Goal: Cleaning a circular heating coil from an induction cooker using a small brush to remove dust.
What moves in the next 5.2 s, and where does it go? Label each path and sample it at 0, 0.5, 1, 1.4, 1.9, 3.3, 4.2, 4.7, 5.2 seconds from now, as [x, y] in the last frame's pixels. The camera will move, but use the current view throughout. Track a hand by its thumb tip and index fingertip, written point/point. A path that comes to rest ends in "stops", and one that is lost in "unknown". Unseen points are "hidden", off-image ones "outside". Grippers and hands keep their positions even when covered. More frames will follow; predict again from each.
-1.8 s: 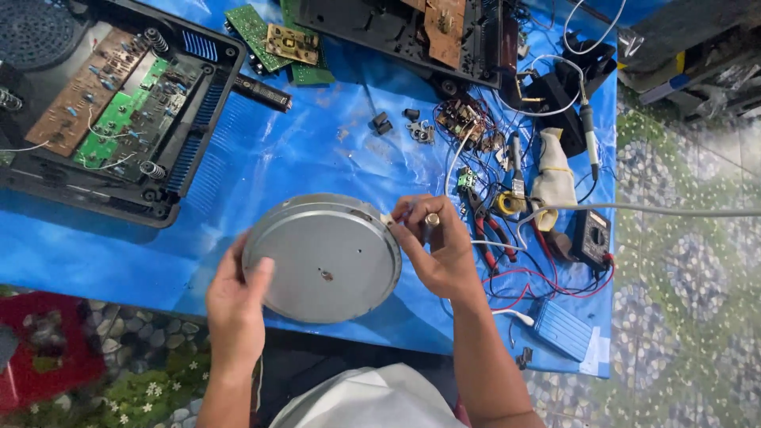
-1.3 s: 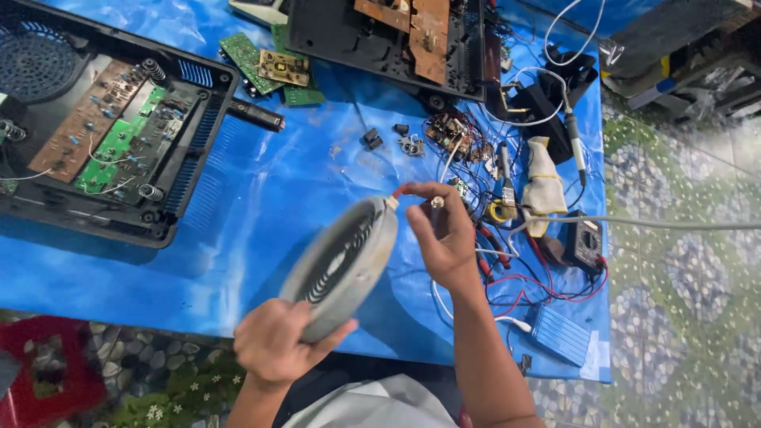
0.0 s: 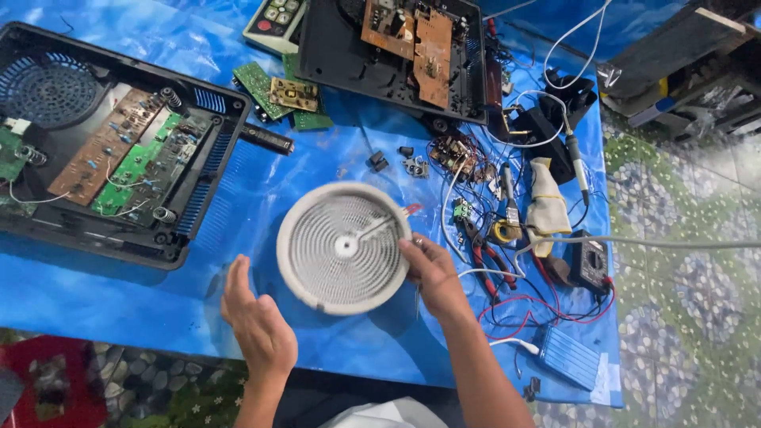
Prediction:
round heating coil plate: [345, 247] [375, 141] [317, 250] [313, 269] [310, 261] [320, 244] [328, 236] stops
small dark-handled paintbrush: [511, 203] [511, 203] [511, 203] [511, 203] [511, 203] [414, 220] [413, 217] [416, 224] [410, 227]
clear-handled tester screwdriver: [419, 285] [419, 216] [403, 281] [422, 261] [442, 240] hidden hidden hidden hidden
left hand: [261, 296]/[245, 260] [258, 300]/[262, 265] [210, 285]/[240, 255] [236, 282]/[256, 283] [254, 283]/[247, 267] [269, 273]/[251, 255] [282, 261]/[265, 241] [293, 260]/[274, 238] [291, 261]/[272, 240]
right hand: [402, 245]/[392, 246] [423, 164]/[420, 169] [385, 242]/[377, 238] [387, 247]/[373, 230] [417, 251]/[430, 228] [414, 223]/[409, 225] [416, 215]/[406, 218] [421, 222]/[410, 223] [415, 221]/[407, 225]

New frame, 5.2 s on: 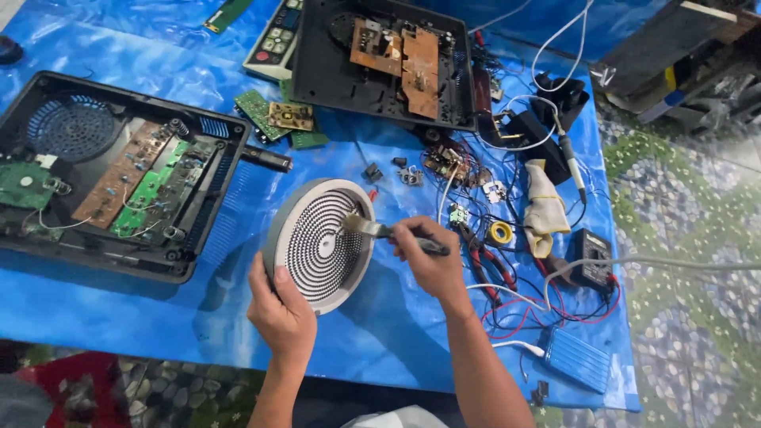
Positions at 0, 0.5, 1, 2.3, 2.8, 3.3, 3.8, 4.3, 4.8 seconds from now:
small dark-handled paintbrush: [394, 235] [356, 275] [342, 312] [347, 290] [374, 265] [387, 251] [371, 273] [395, 253] [380, 254]
left hand: [281, 273]/[264, 254] [286, 275]/[267, 256] [278, 282]/[261, 261] [280, 261]/[264, 238] [284, 262]/[267, 238] [296, 264]/[278, 237] stops
right hand: [398, 229]/[392, 234] [363, 278]/[350, 276] [346, 318]/[334, 312] [345, 296]/[339, 296] [372, 267]/[365, 266] [382, 253]/[379, 250] [361, 270]/[360, 272] [388, 246]/[382, 254] [375, 254]/[371, 255]

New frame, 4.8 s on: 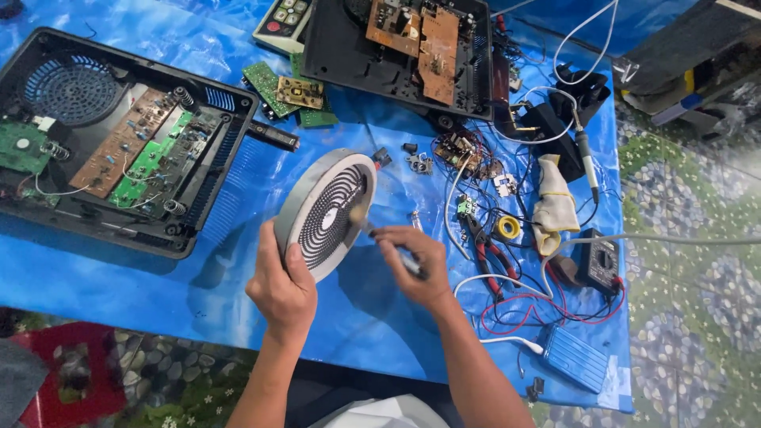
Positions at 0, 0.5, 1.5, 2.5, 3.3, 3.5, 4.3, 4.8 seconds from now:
small dark-handled paintbrush: [386, 243] [403, 239] [387, 255] [381, 255] [376, 266] [399, 235] [382, 252] [383, 257]
right hand: [380, 242]/[377, 243] [411, 228]/[395, 240] [386, 240]/[379, 264] [377, 247]/[376, 266] [369, 255]/[367, 274] [401, 227]/[387, 237] [375, 248]/[373, 254] [382, 250]/[377, 262]

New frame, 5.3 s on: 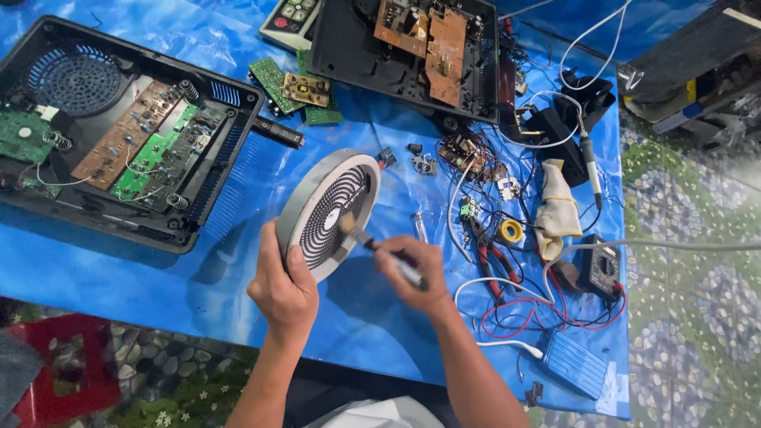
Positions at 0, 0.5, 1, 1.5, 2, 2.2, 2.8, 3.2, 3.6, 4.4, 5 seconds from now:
small dark-handled paintbrush: [382, 251] [380, 266] [397, 237] [377, 269] [391, 252] [375, 267] [390, 244] [384, 249] [374, 267] [367, 281] [355, 275]
right hand: [378, 255]/[375, 255] [379, 261]/[377, 269] [395, 234]/[387, 233] [374, 265]/[371, 277] [388, 245]/[382, 255] [371, 264]/[369, 274] [388, 242]/[380, 246] [380, 247]/[375, 252] [372, 257]/[369, 265] [362, 273]/[362, 286] [348, 269]/[337, 266]

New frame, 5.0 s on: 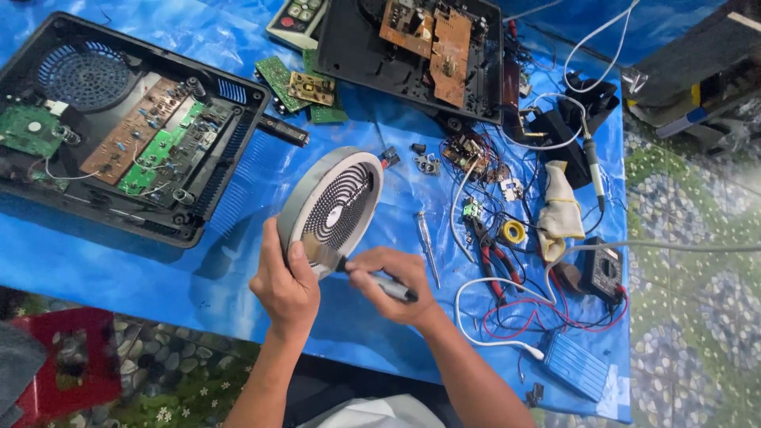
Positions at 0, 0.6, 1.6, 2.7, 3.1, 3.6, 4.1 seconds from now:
round heating coil plate: [331, 214] [320, 214] [328, 219] [332, 225] [330, 192] [331, 179] [336, 183]
small dark-handled paintbrush: [361, 272] [366, 270] [355, 275] [358, 256] [389, 221] [380, 202] [368, 219]
left hand: [293, 246]/[276, 218] [271, 246]/[259, 219] [289, 247]/[274, 220] [289, 242]/[265, 217] [280, 201]/[263, 178] [285, 187]/[268, 161] [293, 194]/[278, 167]
right hand: [355, 267]/[344, 263] [366, 258]/[359, 276] [340, 264]/[335, 267] [357, 248]/[346, 249] [388, 207]/[366, 220] [380, 192]/[366, 199] [360, 206]/[353, 220]

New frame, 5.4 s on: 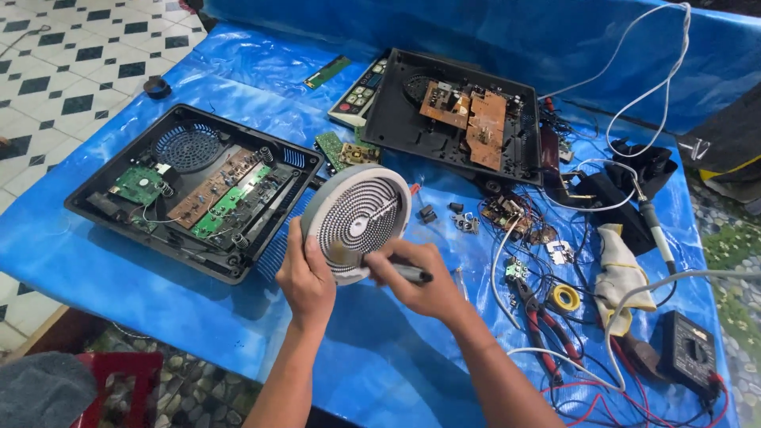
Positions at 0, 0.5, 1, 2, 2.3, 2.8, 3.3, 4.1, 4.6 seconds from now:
small dark-handled paintbrush: [379, 264] [378, 275] [392, 262] [406, 228] [424, 224] [421, 231] [430, 223] [377, 266] [426, 228]
right hand: [366, 257]/[370, 270] [362, 275]/[358, 283] [384, 262]/[378, 263] [407, 229]/[396, 222] [422, 223]/[412, 214] [418, 226]/[410, 222] [436, 216]/[424, 213] [373, 272]/[365, 264] [420, 222]/[416, 219]

